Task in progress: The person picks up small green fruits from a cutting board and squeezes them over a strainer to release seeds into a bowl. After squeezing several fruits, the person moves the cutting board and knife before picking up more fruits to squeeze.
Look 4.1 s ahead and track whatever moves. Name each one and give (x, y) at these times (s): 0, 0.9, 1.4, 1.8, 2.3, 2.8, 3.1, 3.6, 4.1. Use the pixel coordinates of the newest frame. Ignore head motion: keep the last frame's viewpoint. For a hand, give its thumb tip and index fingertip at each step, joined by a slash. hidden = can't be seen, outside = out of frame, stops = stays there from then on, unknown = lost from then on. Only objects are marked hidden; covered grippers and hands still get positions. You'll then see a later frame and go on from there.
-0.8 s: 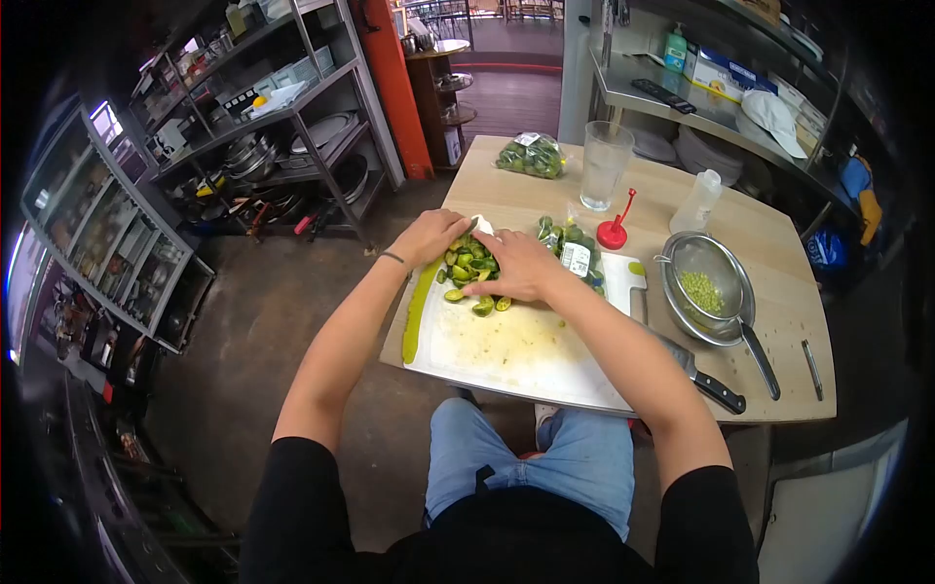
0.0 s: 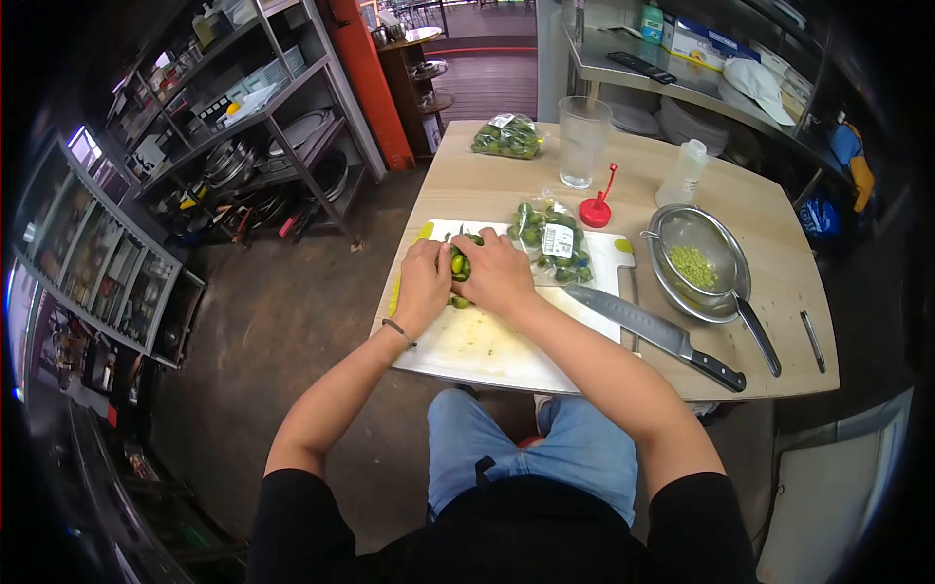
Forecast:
large handful of squeezed green citrus halves: (462, 263) (588, 190) (744, 445) hidden hidden hidden hidden hidden hidden
small handful of squeezed green citrus halves: hidden (472, 276) (472, 276) (472, 276) (472, 276) (472, 276) (453, 285) (453, 281) (468, 280)
left hand: (447, 242)/(446, 250) (573, 158)/(574, 164) (747, 426)/(743, 423) (697, 375)/(697, 366) (671, 471)/(678, 458) (447, 237)/(449, 221) (447, 253)/(458, 240) (441, 273)/(439, 262) (458, 275)/(455, 267)
right hand: (453, 280)/(454, 239) (582, 192)/(595, 171) (742, 436)/(753, 428) (712, 373)/(721, 362) (688, 436)/(688, 430) (477, 339)/(497, 254) (436, 310)/(458, 227) (443, 291)/(452, 262) (471, 284)/(476, 268)

